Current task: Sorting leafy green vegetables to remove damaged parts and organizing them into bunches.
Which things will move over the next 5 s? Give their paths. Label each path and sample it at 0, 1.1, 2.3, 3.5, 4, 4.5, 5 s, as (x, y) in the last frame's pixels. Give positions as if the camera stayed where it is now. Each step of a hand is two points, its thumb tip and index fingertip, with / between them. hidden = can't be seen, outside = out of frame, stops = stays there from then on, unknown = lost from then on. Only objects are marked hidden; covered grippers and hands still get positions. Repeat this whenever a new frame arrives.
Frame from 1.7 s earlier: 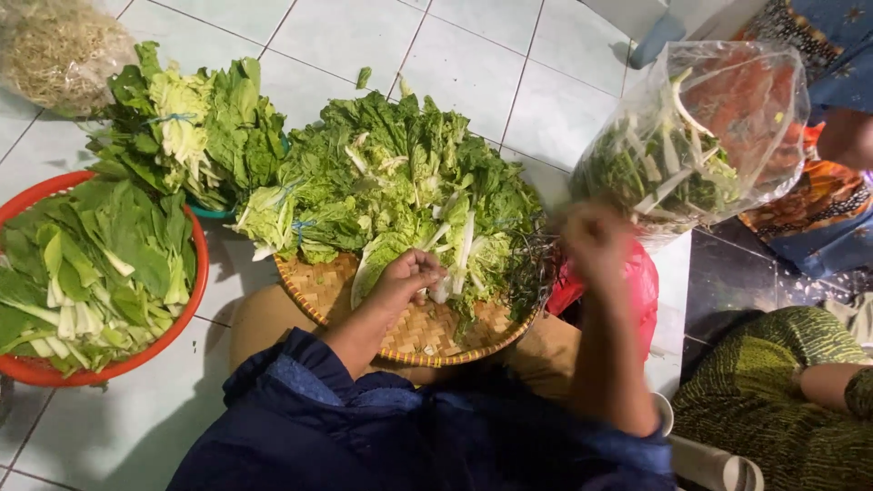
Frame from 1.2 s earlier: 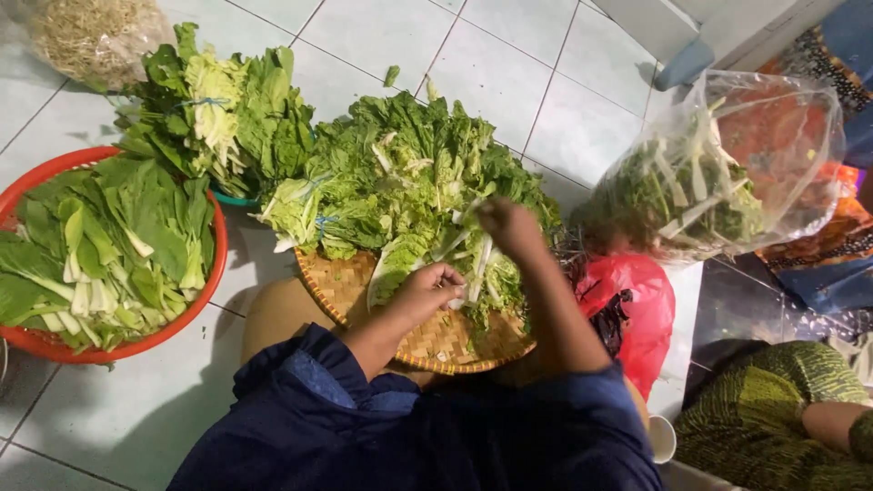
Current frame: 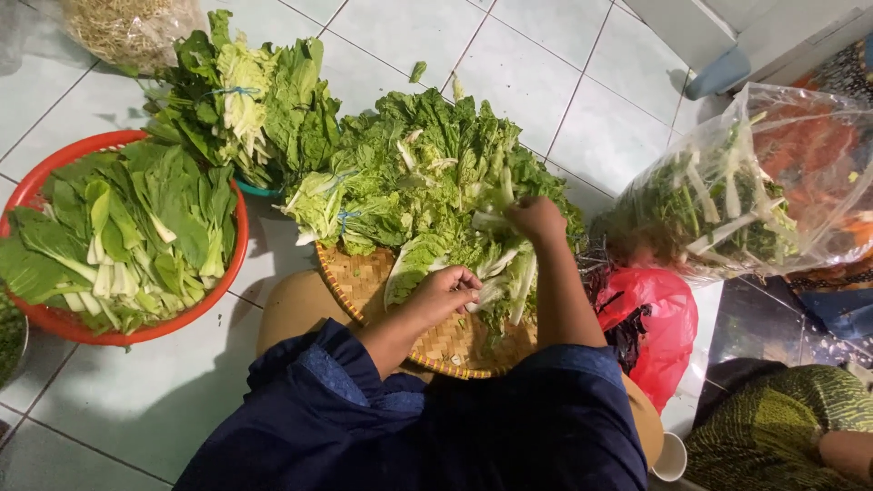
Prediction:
long white cabbage stalk with leaf: (502, 207) (460, 272) (479, 304) (824, 170) hidden hidden hidden
short pale cabbage leaf piece: hidden (498, 224) (498, 224) (498, 224) (487, 222) (498, 216) (497, 283)
left hand: (474, 294)/(476, 287) (449, 258)/(450, 256) (472, 301)/(479, 289) (479, 278)/(481, 263) (467, 274)/(469, 266) (465, 273)/(470, 267) (476, 271)/(477, 268)
right hand: (507, 214)/(512, 219) (505, 320)/(488, 297) (501, 305)/(495, 270) (798, 200)/(751, 192) (495, 220)/(501, 211) (507, 213)/(507, 208) (512, 292)/(510, 279)

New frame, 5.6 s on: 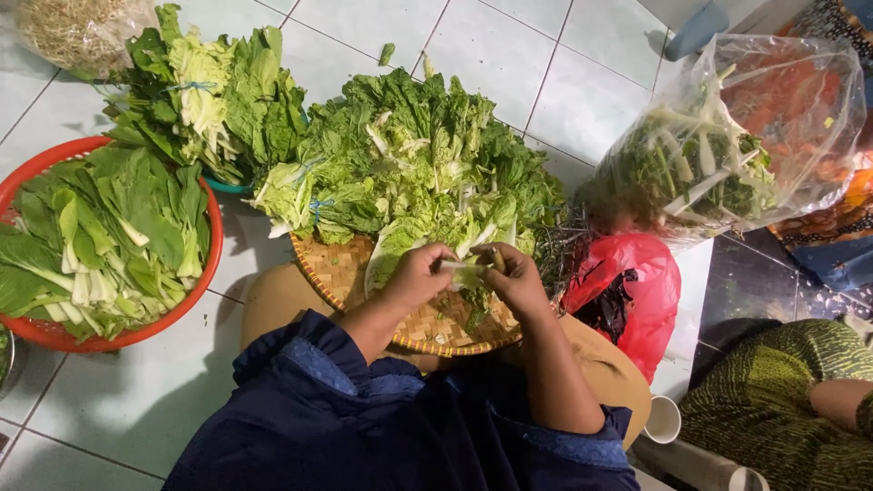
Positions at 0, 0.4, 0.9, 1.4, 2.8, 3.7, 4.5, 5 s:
short pale cabbage leaf piece: (464, 270) (458, 259) (428, 234) (433, 242) (776, 113) hidden hidden hidden
slender pale green cabbage leaf: hidden hidden hidden hidden hidden (468, 196) (453, 228) (427, 237)
left hand: (450, 270)/(455, 262) (449, 267)/(444, 258) (425, 237)/(418, 240) (432, 246)/(422, 242) (457, 276)/(457, 278) (458, 285)/(457, 279) (450, 256)/(453, 249) (426, 238)/(427, 236)
right hand: (478, 272)/(477, 252) (464, 270)/(469, 244) (445, 278)/(435, 250) (452, 270)/(442, 245) (733, 136)/(706, 156) (459, 194)/(474, 193) (470, 273)/(483, 269) (489, 257)/(481, 240)

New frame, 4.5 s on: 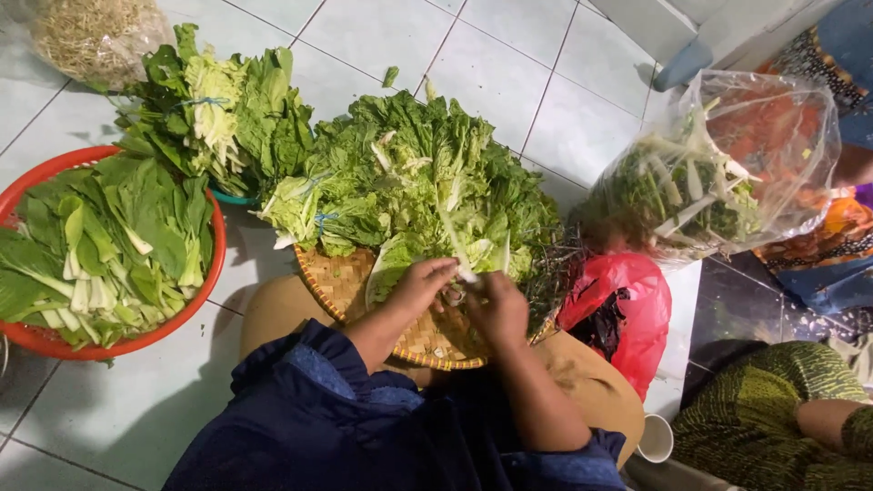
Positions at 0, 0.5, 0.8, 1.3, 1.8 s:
slender pale green cabbage leaf: (454, 243) (429, 251) (426, 256) (434, 259) (448, 269)
left hand: (451, 270)/(454, 264) (428, 252)/(429, 250) (416, 242)/(412, 235) (428, 247)/(427, 241) (442, 266)/(451, 254)
right hand: (471, 287)/(483, 284) (491, 272)/(482, 255) (474, 299)/(454, 283) (467, 303)/(451, 282) (464, 294)/(460, 267)

